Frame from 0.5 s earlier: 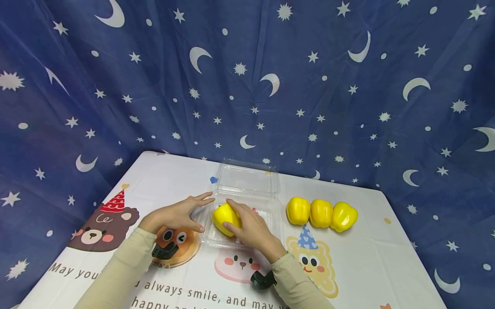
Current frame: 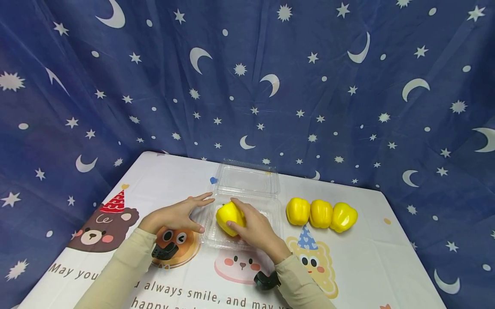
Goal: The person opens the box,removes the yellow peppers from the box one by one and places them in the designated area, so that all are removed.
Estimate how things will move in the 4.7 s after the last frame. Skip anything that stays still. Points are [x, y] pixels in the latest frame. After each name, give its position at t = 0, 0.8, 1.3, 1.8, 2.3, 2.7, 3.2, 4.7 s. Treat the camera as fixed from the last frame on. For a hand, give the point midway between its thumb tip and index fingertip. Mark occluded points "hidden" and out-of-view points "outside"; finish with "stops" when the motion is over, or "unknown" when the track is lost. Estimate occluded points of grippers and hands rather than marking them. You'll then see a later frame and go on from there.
yellow bell pepper: [230, 219] [239, 214] [248, 211] [257, 212] [269, 210] [278, 207] [291, 208] [337, 212]
right hand: [228, 210] [237, 206] [246, 204] [256, 204] [269, 203] [279, 200] [292, 201] [339, 204]

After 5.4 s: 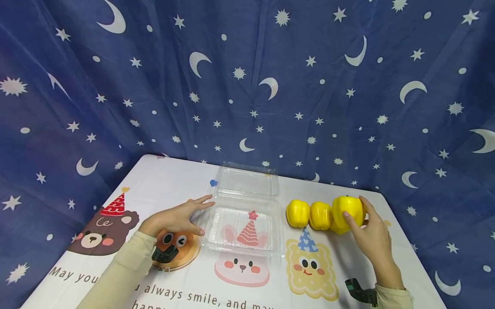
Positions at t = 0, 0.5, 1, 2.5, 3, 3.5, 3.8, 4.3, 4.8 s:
yellow bell pepper: [348, 212] [352, 213] [359, 214] [371, 217] [374, 219] [375, 223] [374, 225] [371, 228] [368, 227]
right hand: [352, 205] [356, 206] [363, 206] [377, 210] [380, 212] [382, 215] [381, 217] [378, 220] [374, 219]

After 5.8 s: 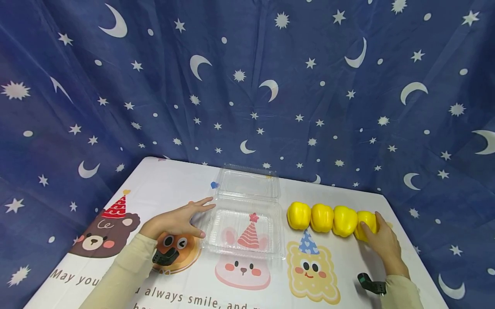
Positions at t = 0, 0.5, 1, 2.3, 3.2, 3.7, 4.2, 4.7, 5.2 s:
right hand: [371, 217] [369, 215] [371, 215] [374, 216] [369, 216] [360, 213] [351, 214] [344, 216] [337, 217]

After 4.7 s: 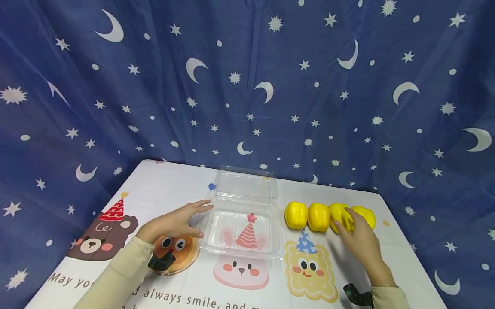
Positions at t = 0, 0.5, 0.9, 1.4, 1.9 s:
right hand: [340, 215] [333, 216] [330, 217] [326, 216] [322, 216]

